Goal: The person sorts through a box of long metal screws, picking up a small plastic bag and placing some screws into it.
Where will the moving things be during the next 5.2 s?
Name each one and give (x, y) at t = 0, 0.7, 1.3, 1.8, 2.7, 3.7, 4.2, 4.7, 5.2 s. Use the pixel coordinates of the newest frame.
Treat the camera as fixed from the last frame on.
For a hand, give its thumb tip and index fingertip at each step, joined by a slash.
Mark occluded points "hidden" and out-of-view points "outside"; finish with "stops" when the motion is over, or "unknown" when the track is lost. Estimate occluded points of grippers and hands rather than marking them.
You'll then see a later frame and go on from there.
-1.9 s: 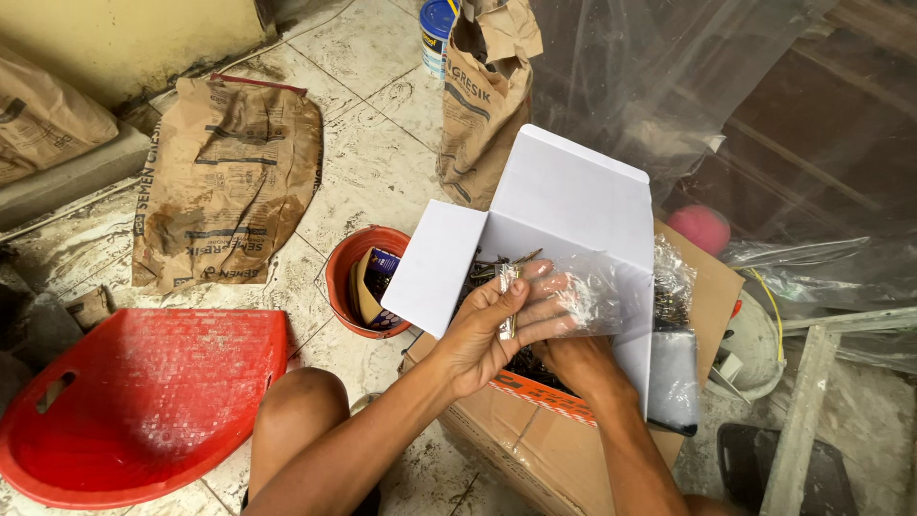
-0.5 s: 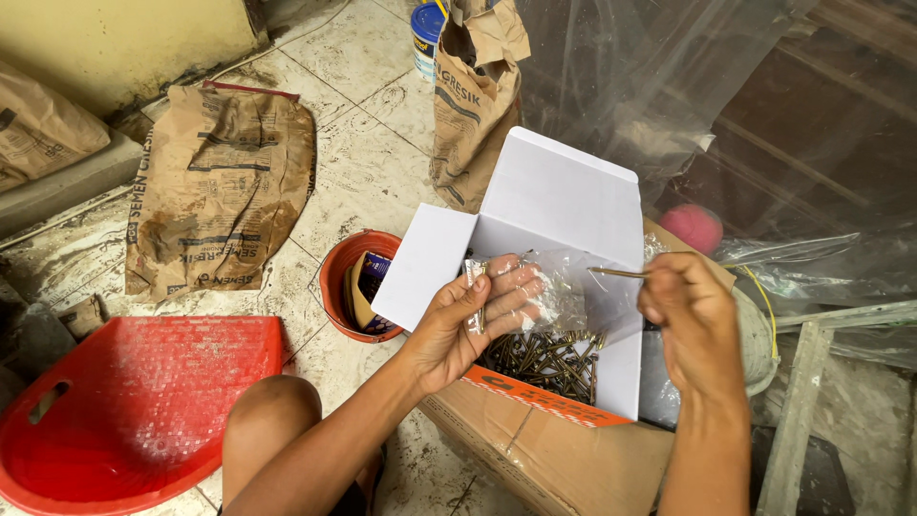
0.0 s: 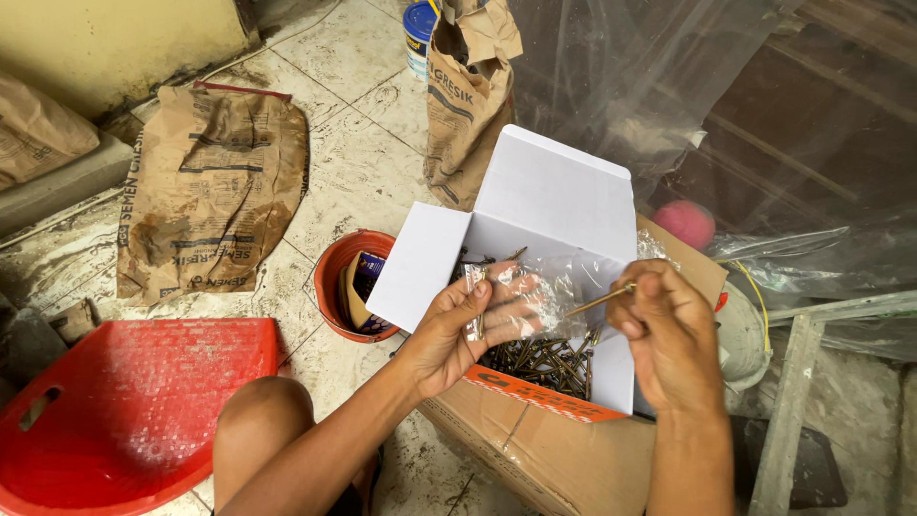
small clear plastic bag: (524, 298) (536, 307) (541, 310) (533, 307) (524, 277) (553, 312) (543, 314) (529, 289) (524, 285)
long brass-colored screw: (600, 300) (523, 326) hidden hidden hidden hidden hidden hidden hidden
long brass-colored screw: hidden hidden hidden hidden hidden (591, 309) (514, 322) hidden hidden
left hand: (489, 285)/(515, 268) (497, 296)/(524, 277) (506, 299)/(530, 276) (504, 297)/(522, 276) (484, 278)/(492, 245) (514, 305)/(535, 278) (511, 311)/(535, 284) (493, 289)/(516, 257) (492, 284)/(509, 255)
right hand: (654, 279)/(627, 278) (628, 275)/(575, 272) (554, 316)/(560, 299) (579, 295)/(566, 281) (535, 357)/(523, 339) (611, 286)/(622, 276) (601, 284)/(587, 275) (540, 350)/(549, 354) (586, 318)/(581, 306)

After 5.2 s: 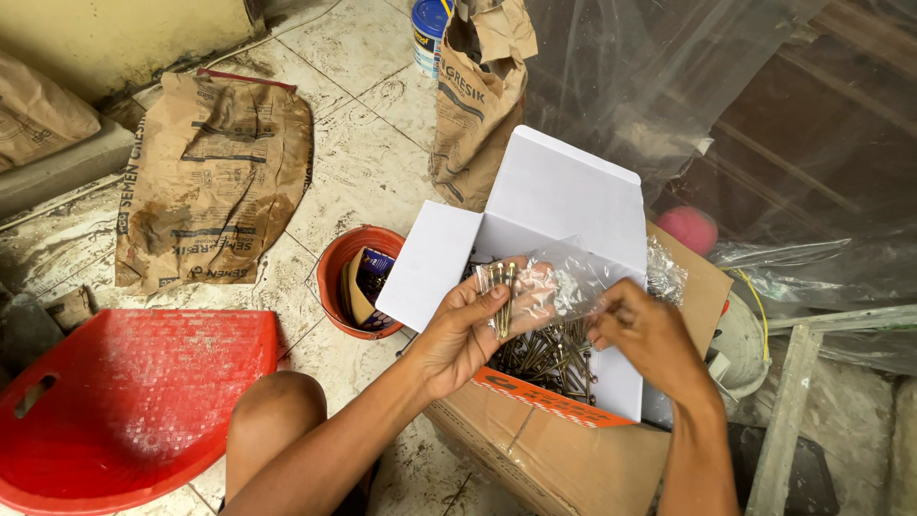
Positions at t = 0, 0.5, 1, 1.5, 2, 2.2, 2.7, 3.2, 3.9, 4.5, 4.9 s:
small clear plastic bag: (542, 290) (531, 291) (550, 305) (557, 318) (562, 314) (545, 282) (557, 306) (555, 307) (561, 320) (564, 319) (599, 304)
long brass-colored screw: hidden hidden (664, 276) (582, 319) hidden hidden hidden hidden hidden hidden hidden
long brass-colored screw: hidden hidden hidden hidden hidden hidden hidden (661, 289) (591, 321) hidden hidden
left hand: (510, 288)/(526, 258) (503, 285)/(518, 259) (517, 301)/(534, 275) (525, 305)/(540, 280) (527, 311)/(550, 288) (503, 284)/(525, 261) (528, 303)/(538, 279) (522, 307)/(531, 285) (537, 317)/(551, 295) (533, 318)/(545, 293) (541, 325)/(546, 303)
right hand: (598, 323)/(593, 311) (557, 320)/(558, 284) (670, 273)/(701, 247) (601, 296)/(607, 283) (656, 284)/(652, 269) (587, 304)/(582, 295) (532, 340)/(546, 329) (681, 279)/(703, 262) (608, 300)/(616, 283) (604, 302)/(624, 257) (657, 281)/(664, 248)

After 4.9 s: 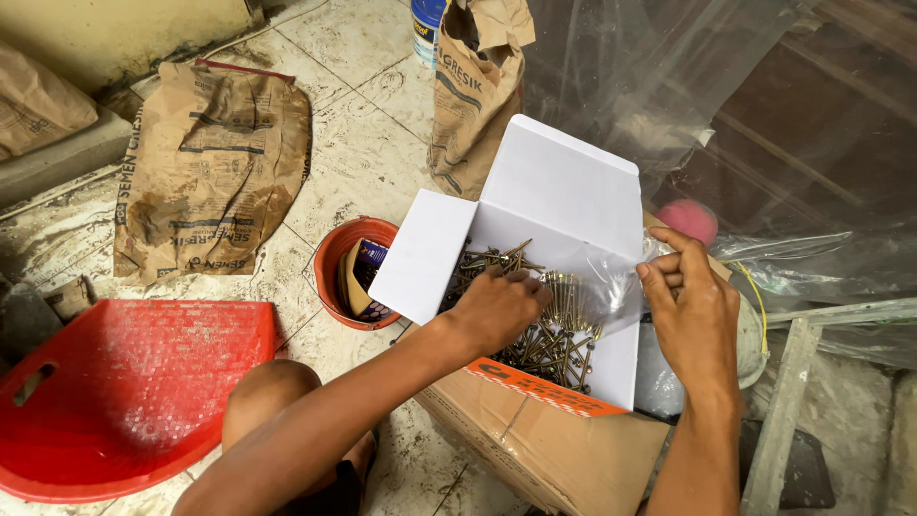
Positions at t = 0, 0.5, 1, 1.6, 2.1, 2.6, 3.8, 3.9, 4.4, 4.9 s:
left hand: (534, 315)/(539, 293) (523, 308)/(535, 289) (536, 296)/(545, 273) (529, 314)/(543, 292) (523, 310)/(520, 298) (526, 316)/(541, 294) (582, 314)/(573, 275) (580, 321)/(580, 288) (585, 316)/(587, 267) (564, 308)/(579, 278)
right hand: (648, 269)/(654, 235) (601, 276)/(612, 239) (588, 285)/(614, 261) (614, 280)/(615, 276) (614, 281)/(616, 265) (586, 277)/(607, 245) (670, 311)/(681, 315) (663, 323)/(675, 329) (658, 354)/(663, 330) (684, 338)/(679, 303)

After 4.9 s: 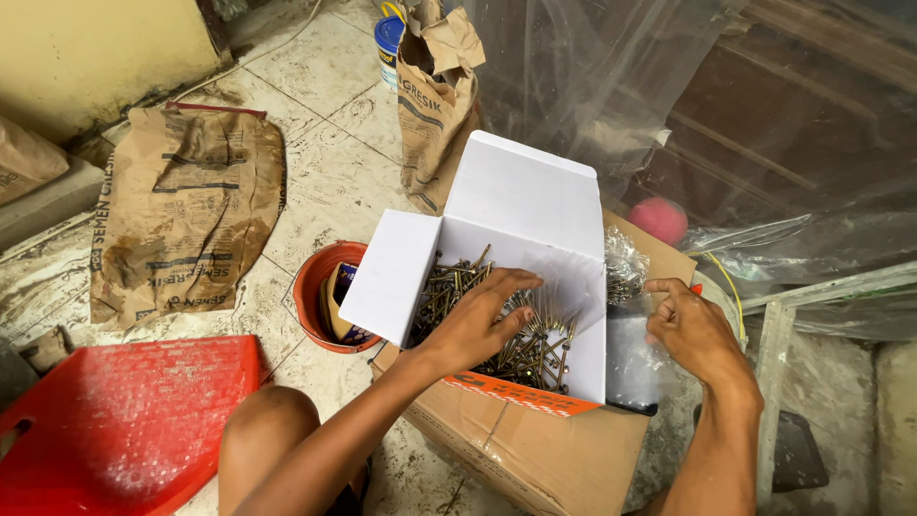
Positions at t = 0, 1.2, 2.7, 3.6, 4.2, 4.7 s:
small clear plastic bag: (642, 365) (527, 279) (483, 276) (467, 266) (456, 258) (482, 265)
long brass-colored screw: hidden hidden hidden hidden (501, 319) (588, 251)
left hand: (527, 309)/(540, 279) (507, 297)/(501, 285) (473, 280)/(472, 271) (455, 254)/(459, 263) (444, 243)/(445, 258) (467, 259)/(470, 270)
right hand: (653, 329)/(646, 295) (555, 290)/(560, 275) (529, 276)/(528, 277) (469, 324)/(473, 321) (501, 330)/(499, 317) (600, 266)/(611, 229)

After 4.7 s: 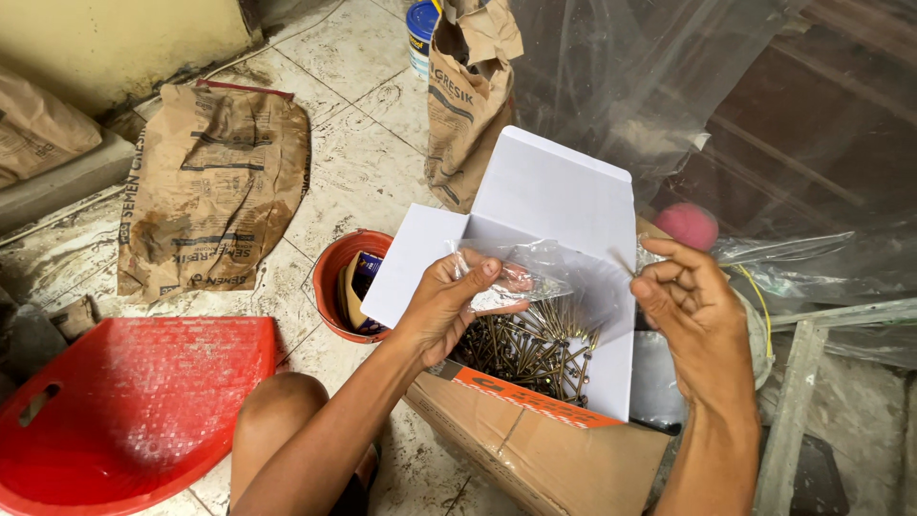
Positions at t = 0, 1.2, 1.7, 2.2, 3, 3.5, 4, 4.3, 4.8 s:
small clear plastic bag: (512, 274) (540, 306) (535, 313) (527, 290) (520, 272) (517, 280) (531, 299) (532, 300) (542, 317)
long brass-colored screw: (625, 267) (577, 309) (521, 333) hidden hidden hidden hidden hidden hidden
long brass-colored screw: hidden hidden hidden hidden hidden (611, 269) (648, 276) (619, 284) (545, 313)
left hand: (496, 267)/(499, 278) (526, 300)/(535, 300) (520, 303)/(539, 299) (504, 292)/(530, 269) (494, 259)/(513, 247) (484, 257)/(507, 257) (495, 282)/(528, 270) (495, 286)/(519, 273) (505, 292)/(538, 287)
right hand: (637, 284)/(651, 245) (595, 294)/(615, 281) (586, 289)/(573, 282) (572, 310)/(561, 301) (507, 354)/(511, 329) (626, 283)/(622, 251) (664, 285)/(657, 267) (630, 282)/(666, 267) (582, 295)/(575, 283)

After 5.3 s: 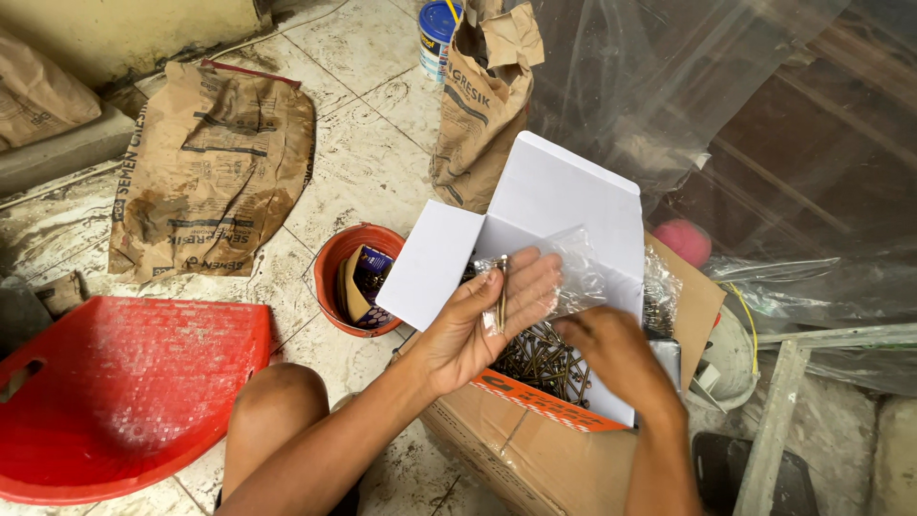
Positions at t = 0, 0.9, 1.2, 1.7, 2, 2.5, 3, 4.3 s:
small clear plastic bag: (539, 282) (540, 288) (558, 312) (558, 309) (563, 310) (559, 319) (551, 300) (520, 287)
long brass-colored screw: hidden hidden (661, 292) (587, 319) (592, 314) (555, 315) hidden hidden
left hand: (501, 273)/(535, 250) (508, 275)/(535, 256) (525, 300)/(550, 284) (520, 291)/(546, 280) (525, 292)/(552, 277) (527, 303)/(553, 288) (515, 286)/(550, 263) (489, 285)/(514, 255)
right hand: (562, 325)/(559, 322) (619, 314)/(637, 264) (672, 293)/(706, 267) (608, 301)/(618, 283) (622, 298)/(623, 283) (605, 303)/(592, 285) (545, 322)/(541, 314) (588, 334)/(584, 294)

